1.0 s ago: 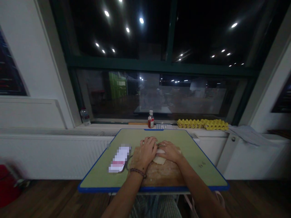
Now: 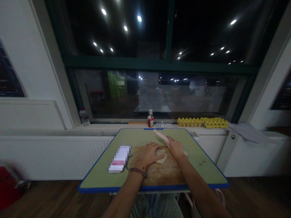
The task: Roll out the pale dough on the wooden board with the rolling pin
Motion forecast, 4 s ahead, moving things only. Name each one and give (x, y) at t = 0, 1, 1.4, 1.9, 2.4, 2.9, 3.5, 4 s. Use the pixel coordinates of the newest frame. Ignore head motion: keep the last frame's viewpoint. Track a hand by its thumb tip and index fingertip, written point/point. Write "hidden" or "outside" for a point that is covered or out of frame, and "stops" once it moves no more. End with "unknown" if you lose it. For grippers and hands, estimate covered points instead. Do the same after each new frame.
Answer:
wooden rolling pin: (170, 142) (168, 142) (169, 143) (169, 143) (167, 144) (163, 150) stops
pale flat dough: (161, 157) (158, 154) (157, 151) (158, 152) stops
left hand: (164, 156)/(161, 150) (159, 145)/(159, 147) (153, 143)/(154, 141) (152, 145)/(154, 143) (150, 141)/(149, 140) (150, 143)/(150, 141) (151, 145)/(150, 145) (152, 147)/(152, 147)
right hand: (165, 142)/(167, 139) (164, 143)/(166, 140) (164, 142)/(166, 140) (164, 143)/(166, 140) (163, 145)/(165, 143) (157, 154)/(158, 150) (165, 144)/(164, 144) (165, 148)/(164, 146)

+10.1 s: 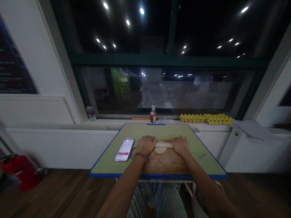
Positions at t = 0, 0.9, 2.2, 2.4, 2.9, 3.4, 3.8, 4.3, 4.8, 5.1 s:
wooden rolling pin: (165, 145) (164, 145) (164, 147) (165, 146) (164, 148) (164, 155) (163, 158) (164, 160) (167, 160) (174, 143)
left hand: (155, 141)/(155, 140) (154, 142)/(155, 141) (154, 142)/(153, 143) (154, 143)/(153, 144) (154, 143)/(154, 142) (155, 154)/(155, 146) (155, 163)/(155, 152) (154, 165)/(156, 155) (154, 164)/(153, 152) (155, 164)/(155, 152)
right hand: (173, 141)/(173, 142) (173, 141)/(172, 141) (174, 144)/(173, 141) (174, 144)/(173, 140) (174, 144)/(174, 140) (174, 157)/(175, 147) (174, 166)/(174, 154) (168, 167)/(165, 158) (172, 162)/(170, 157) (175, 146)/(174, 143)

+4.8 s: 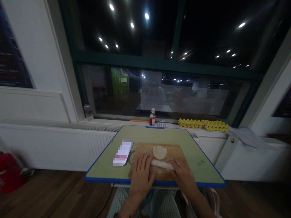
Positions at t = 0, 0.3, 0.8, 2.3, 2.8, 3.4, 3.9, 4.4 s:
wooden rolling pin: (166, 165) (174, 148) (174, 150) (173, 151) stops
left hand: (153, 169)/(152, 156) (154, 170)/(154, 157) (167, 161)/(164, 151) (160, 156)/(162, 152) (162, 154)/(161, 157) (164, 159)/(165, 156) (166, 159)/(166, 158) (165, 162)/(165, 157)
right hand: (171, 168)/(169, 163) (175, 151)/(173, 148) (173, 151)/(173, 147) stops

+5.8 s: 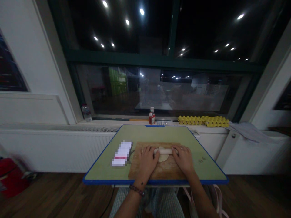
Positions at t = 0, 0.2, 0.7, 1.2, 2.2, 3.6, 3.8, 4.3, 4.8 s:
left hand: (157, 152)/(157, 151) (158, 152)/(158, 151) (156, 149)/(156, 152) (157, 151)/(158, 150) (158, 144)/(157, 142) (159, 144)/(156, 142) (159, 144)/(157, 143) (164, 159)/(158, 146) (163, 152)/(158, 144)
right hand: (173, 150)/(171, 147) (173, 150)/(171, 148) (175, 148)/(174, 149) (175, 148)/(174, 149) (170, 144)/(170, 141) (169, 140)/(169, 138) (169, 141)/(169, 141) (172, 149)/(172, 146) (167, 146)/(167, 147)

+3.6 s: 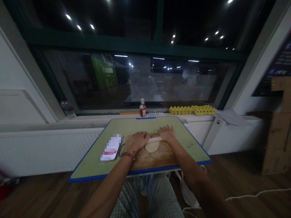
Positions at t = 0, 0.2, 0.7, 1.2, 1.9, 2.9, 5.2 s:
wooden rolling pin: (155, 139) (155, 140) (156, 146) (155, 143) (156, 142) (153, 138) (153, 137)
left hand: (149, 135)/(147, 133) (150, 136)/(148, 134) (155, 149)/(149, 138) (154, 143)/(149, 136) (150, 138)/(148, 134) (147, 132)/(144, 129) unknown
right hand: (159, 131)/(160, 129) (159, 132)/(159, 132) (163, 139)/(162, 136) (158, 137)/(158, 137) (153, 136)/(152, 135) (150, 131)/(153, 131) (150, 130)/(154, 130)

